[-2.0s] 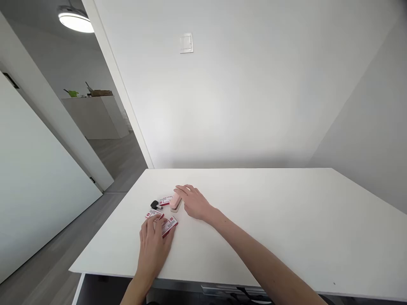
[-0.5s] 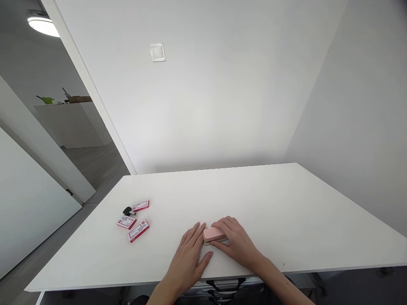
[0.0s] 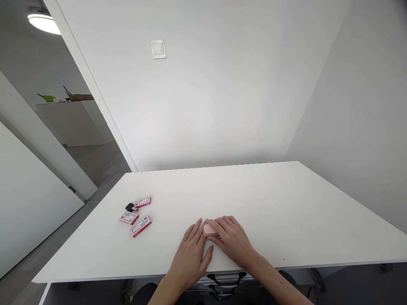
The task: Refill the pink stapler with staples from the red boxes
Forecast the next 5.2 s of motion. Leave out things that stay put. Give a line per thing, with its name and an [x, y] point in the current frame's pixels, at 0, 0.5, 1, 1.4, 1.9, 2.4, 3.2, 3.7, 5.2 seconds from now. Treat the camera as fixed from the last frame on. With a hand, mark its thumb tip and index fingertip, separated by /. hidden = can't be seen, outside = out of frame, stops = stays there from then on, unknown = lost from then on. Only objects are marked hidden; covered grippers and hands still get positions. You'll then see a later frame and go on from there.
pink stapler: [213, 230] [211, 232] [212, 232] [224, 228] [230, 222] [232, 224] [227, 232] [226, 236] [227, 240]
red and white staple box: [129, 218] [129, 218] [129, 218] [129, 218] [129, 218] [129, 218] [129, 218] [130, 219] [182, 242]
left hand: [210, 247]/[215, 224] [211, 249]/[215, 226] [212, 249]/[215, 228] [213, 251]/[215, 227] [224, 219]/[227, 217] [222, 220]/[224, 220] [149, 228]/[145, 220] [142, 226]/[136, 219] [185, 249]/[183, 239]
right hand: [209, 235]/[206, 224] [210, 234]/[209, 229] [213, 232]/[211, 229] [231, 219]/[228, 213] [234, 218]/[229, 212] [238, 216]/[232, 215] [243, 213]/[234, 209] [243, 214]/[234, 211] [240, 214]/[238, 207]

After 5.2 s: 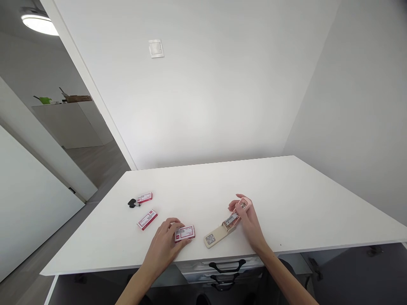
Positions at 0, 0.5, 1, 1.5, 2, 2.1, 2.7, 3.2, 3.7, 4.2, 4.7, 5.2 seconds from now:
red and white staple box: [184, 233] [184, 235] [176, 228] [191, 243] [185, 259] [184, 264] [184, 266] [188, 271] [190, 270] [196, 264] [195, 246] [200, 251]
left hand: [187, 237]/[185, 229] [187, 238]/[184, 230] [180, 229]/[176, 224] [196, 249]/[191, 236] [189, 270]/[186, 249] [188, 275]/[187, 252] [184, 276]/[189, 255] [195, 284]/[193, 264] [180, 273]/[185, 257] [188, 274]/[191, 249] [178, 255]/[191, 235] [171, 257]/[185, 239]
right hand: [239, 202]/[236, 197] [251, 203]/[247, 199] [253, 218]/[250, 214] [207, 246]/[201, 227] [201, 253]/[190, 249] [202, 261]/[189, 253] [204, 269]/[190, 253] [200, 271]/[192, 264] [200, 268]/[193, 264] [196, 271]/[193, 255] [196, 249]/[193, 245] [201, 250]/[198, 240]

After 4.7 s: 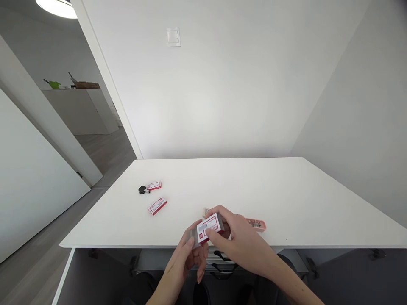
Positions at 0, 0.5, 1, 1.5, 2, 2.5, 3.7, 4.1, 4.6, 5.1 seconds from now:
red and white staple box: [209, 228] [213, 233] [218, 247] [216, 241] [211, 239] [204, 240] [146, 210] stops
red and white staple box: [154, 186] [154, 186] [154, 186] [154, 186] [154, 186] [154, 186] [157, 184] [176, 203] [156, 198] [160, 184]
left hand: [193, 235]/[203, 220] [188, 236]/[198, 222] [213, 270]/[217, 235] [221, 253]/[214, 237] [198, 239]/[205, 225] [208, 242]/[205, 226] [159, 184]/[160, 179] [167, 200]/[173, 188] [159, 197]/[162, 189] [162, 184]/[163, 177]
right hand: [211, 230]/[208, 227] [217, 232]/[211, 224] [222, 230]/[208, 229] [225, 225]/[211, 223] [224, 225]/[211, 222] [213, 235]/[207, 216] [297, 209]/[292, 212] [267, 221]/[261, 230] [233, 260]/[231, 273] [234, 268]/[230, 280]

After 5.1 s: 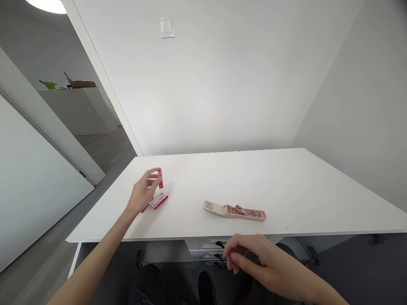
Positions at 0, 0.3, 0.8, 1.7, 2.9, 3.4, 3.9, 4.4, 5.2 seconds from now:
red and white staple box: [160, 178] [162, 184] stops
red and white staple box: [158, 201] [158, 201] [153, 177] [199, 221] [197, 223] [198, 230] [195, 232] stops
small strip of metal staples: hidden hidden hidden hidden hidden hidden hidden [212, 223] [229, 201]
left hand: [161, 178]/[162, 171] [164, 185]/[164, 177] [152, 177]/[153, 167] [189, 216]/[189, 213] [197, 216]/[200, 226] [199, 222]/[197, 228] [194, 224]/[194, 222] [196, 230]/[198, 226] [196, 227]/[197, 226]
right hand: [233, 254]/[229, 265] [233, 255]/[229, 267] [233, 256]/[227, 267] [214, 225]/[207, 220] [212, 223]/[211, 244] [216, 216]/[208, 211] [216, 218]/[212, 205] [221, 227]/[216, 230] [233, 198]/[233, 204]

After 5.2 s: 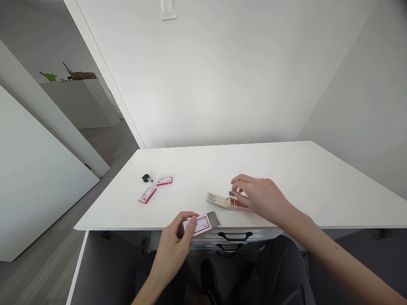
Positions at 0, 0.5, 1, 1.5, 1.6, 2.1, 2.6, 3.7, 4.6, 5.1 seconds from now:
red and white staple box: [198, 225] [199, 226] [200, 228] [203, 231] [202, 232] [206, 243] [162, 195] [159, 190] stops
small strip of metal staples: [231, 193] [237, 189] [237, 189] [237, 189] [237, 189] [237, 189] [237, 189] [237, 185] [251, 185] [243, 189]
left hand: [197, 219]/[199, 217] [198, 217]/[200, 216] [198, 218]/[201, 216] [193, 220]/[203, 220] [193, 221]/[203, 222] [201, 227]/[209, 234] [167, 193]/[165, 195] [197, 193]/[201, 189] [219, 210]/[224, 197] [219, 210]/[223, 198]
right hand: [235, 190]/[235, 196] [237, 180]/[235, 184] [221, 211]/[212, 211] [218, 219]/[214, 221] [218, 220]/[214, 221] [213, 242]/[210, 231] [264, 188]/[260, 187] [236, 187]/[236, 188] [252, 186]/[244, 189] [244, 185]/[240, 191]

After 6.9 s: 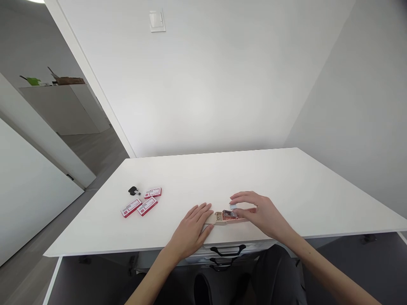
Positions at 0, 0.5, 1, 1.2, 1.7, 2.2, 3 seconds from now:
small strip of metal staples: [233, 208] [230, 212] [226, 214] [223, 213] [226, 215] stops
left hand: [212, 226]/[217, 213] [213, 226]/[217, 213] [213, 223]/[216, 209] [216, 222]/[218, 210] [221, 217]/[222, 215] stops
right hand: [233, 208]/[230, 206] [230, 214]/[227, 211] [226, 216]/[223, 213] [224, 215]/[220, 213] [226, 218]/[224, 215] stops

